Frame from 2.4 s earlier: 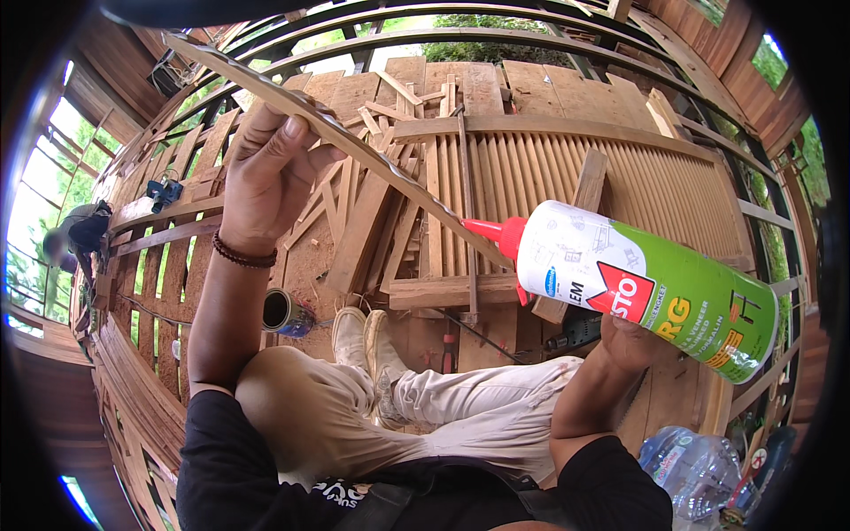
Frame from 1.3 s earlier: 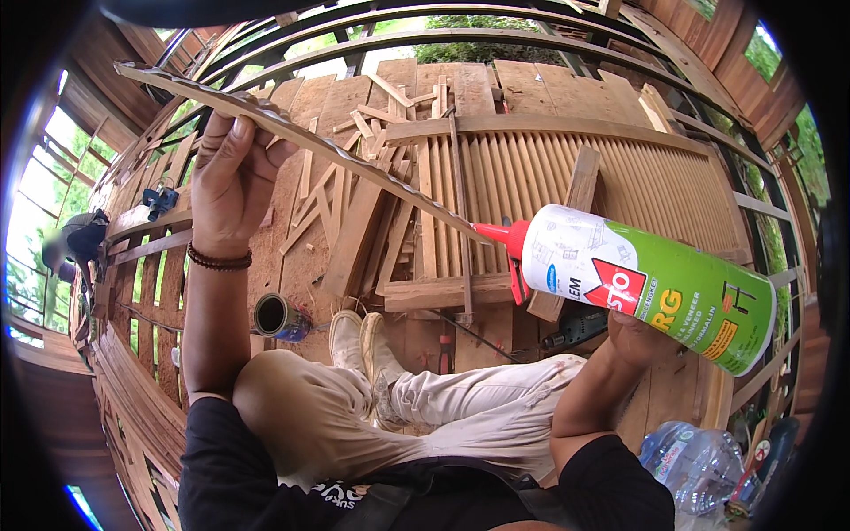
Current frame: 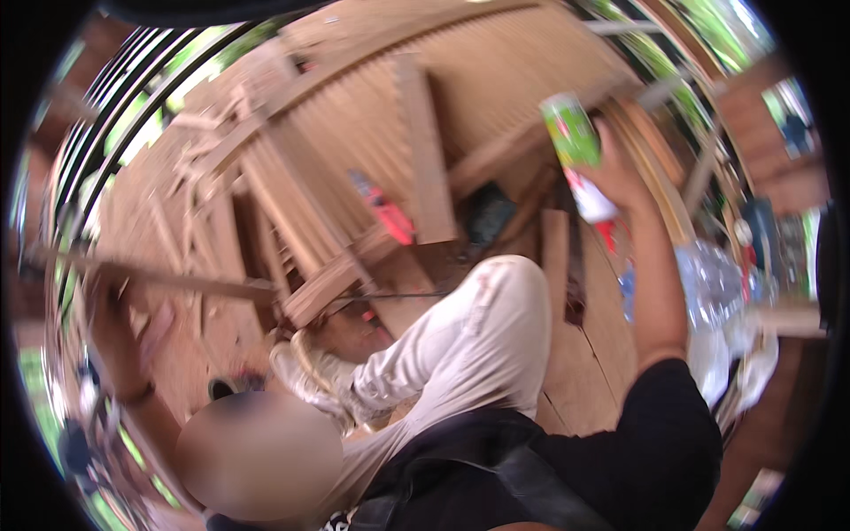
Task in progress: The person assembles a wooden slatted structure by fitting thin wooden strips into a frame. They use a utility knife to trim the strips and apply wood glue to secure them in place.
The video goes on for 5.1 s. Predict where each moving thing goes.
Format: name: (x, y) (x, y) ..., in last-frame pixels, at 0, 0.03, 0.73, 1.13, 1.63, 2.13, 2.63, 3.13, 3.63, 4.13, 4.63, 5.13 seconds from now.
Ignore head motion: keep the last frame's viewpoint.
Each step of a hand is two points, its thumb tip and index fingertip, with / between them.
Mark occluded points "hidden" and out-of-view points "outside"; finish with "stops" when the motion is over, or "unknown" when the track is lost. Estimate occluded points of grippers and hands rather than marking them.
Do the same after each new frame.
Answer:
green and white glue bottle with red nozzle: (579, 162) (580, 179) (568, 163) (574, 164) (570, 162) (556, 158) stops
thin wooden slat: (159, 277) (169, 268) (192, 253) (202, 206) (219, 220) (246, 222) (252, 252) (269, 210) (270, 221) (283, 224) stops
left hand: (99, 288)/(103, 267) (115, 276)/(117, 254) (177, 246)/(187, 235) (203, 238)/(193, 224) (214, 237)/(213, 225) (216, 248)/(221, 237) (226, 237)/(234, 232) (268, 232)/(269, 237) (280, 220)/(277, 236) stops
right hand: (578, 164)/(592, 127) (576, 180)/(585, 142) (558, 170)/(562, 163) (561, 164)/(564, 161) (554, 177)/(556, 171) (467, 166)/(464, 161) (307, 262)/(308, 252) (295, 247)/(302, 246) (294, 257)/(303, 248) (314, 245)/(319, 235) stops

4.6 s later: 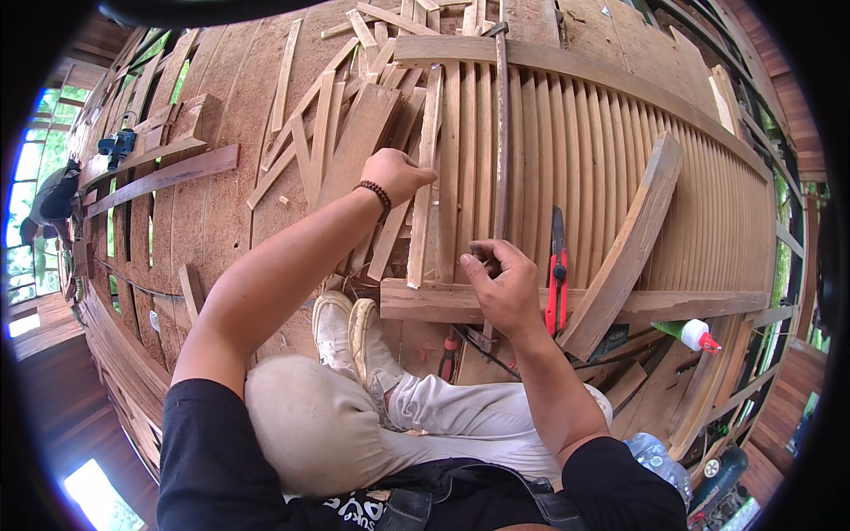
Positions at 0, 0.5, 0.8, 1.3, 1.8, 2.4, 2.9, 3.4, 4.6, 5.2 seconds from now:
thin wooden slat: (425, 175) (425, 175) (427, 174) (427, 175) (426, 174) (426, 173) (430, 172) (430, 170) (432, 185) (439, 186)
left hand: (433, 176)/(414, 186) (432, 176)/(413, 184) (433, 176)/(414, 182) (435, 176)/(415, 181) (434, 176)/(415, 182) (432, 175)/(413, 182) (438, 174)/(415, 180) (441, 173)/(417, 175) (443, 177)/(421, 184) (452, 179)/(426, 178)

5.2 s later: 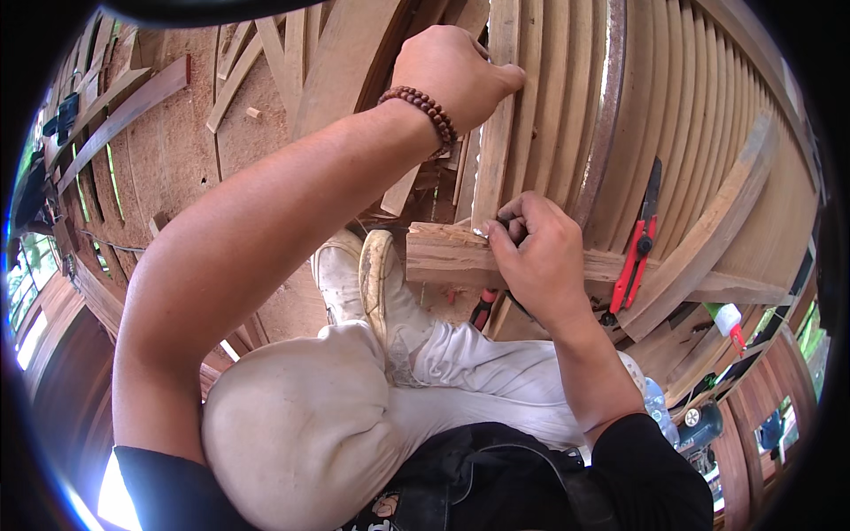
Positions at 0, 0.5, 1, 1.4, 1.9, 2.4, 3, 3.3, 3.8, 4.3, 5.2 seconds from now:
thin wooden slat: (501, 93) (496, 97) (493, 95) (493, 95) (497, 67) (495, 67) (501, 67) (496, 73) stops
left hand: (516, 81)/(468, 72) (511, 78)/(471, 86) (511, 79)/(470, 84) (509, 79)/(469, 79) (505, 87)/(464, 83) (501, 86)/(470, 78) (468, 157)/(476, 89) (406, 177)/(449, 136) (273, 204)/(276, 161) (275, 148)/(256, 108) (372, 76)/(314, 59)
right hand: (499, 226)/(507, 221) (525, 225)/(530, 206) (492, 289)/(503, 243) (492, 287)/(499, 232) (489, 291)/(497, 239) (488, 286)/(498, 237) (484, 270)/(500, 232) (488, 252)/(500, 221) (517, 275)/(529, 243) (522, 290)/(536, 267) (562, 236)/(573, 214)

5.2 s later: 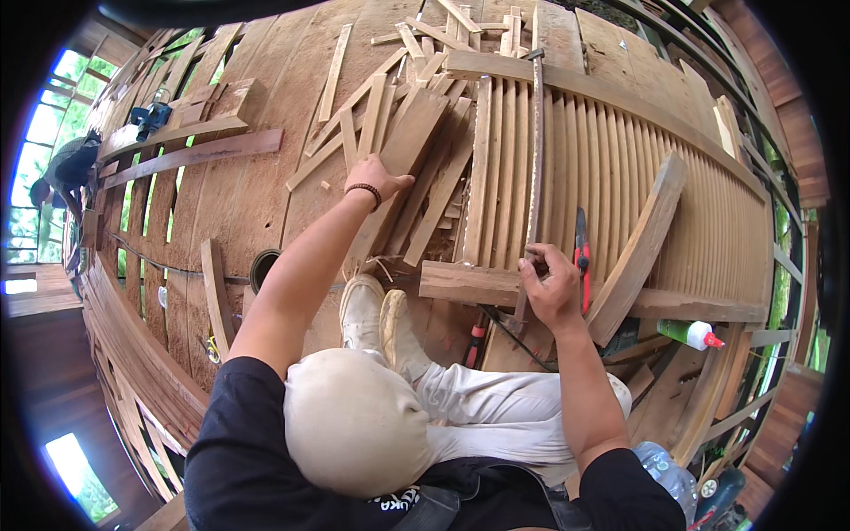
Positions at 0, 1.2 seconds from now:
wide thick wooden plank: (398, 170) (438, 168)
left hand: (410, 180)/(374, 163) (470, 156)/(424, 155)

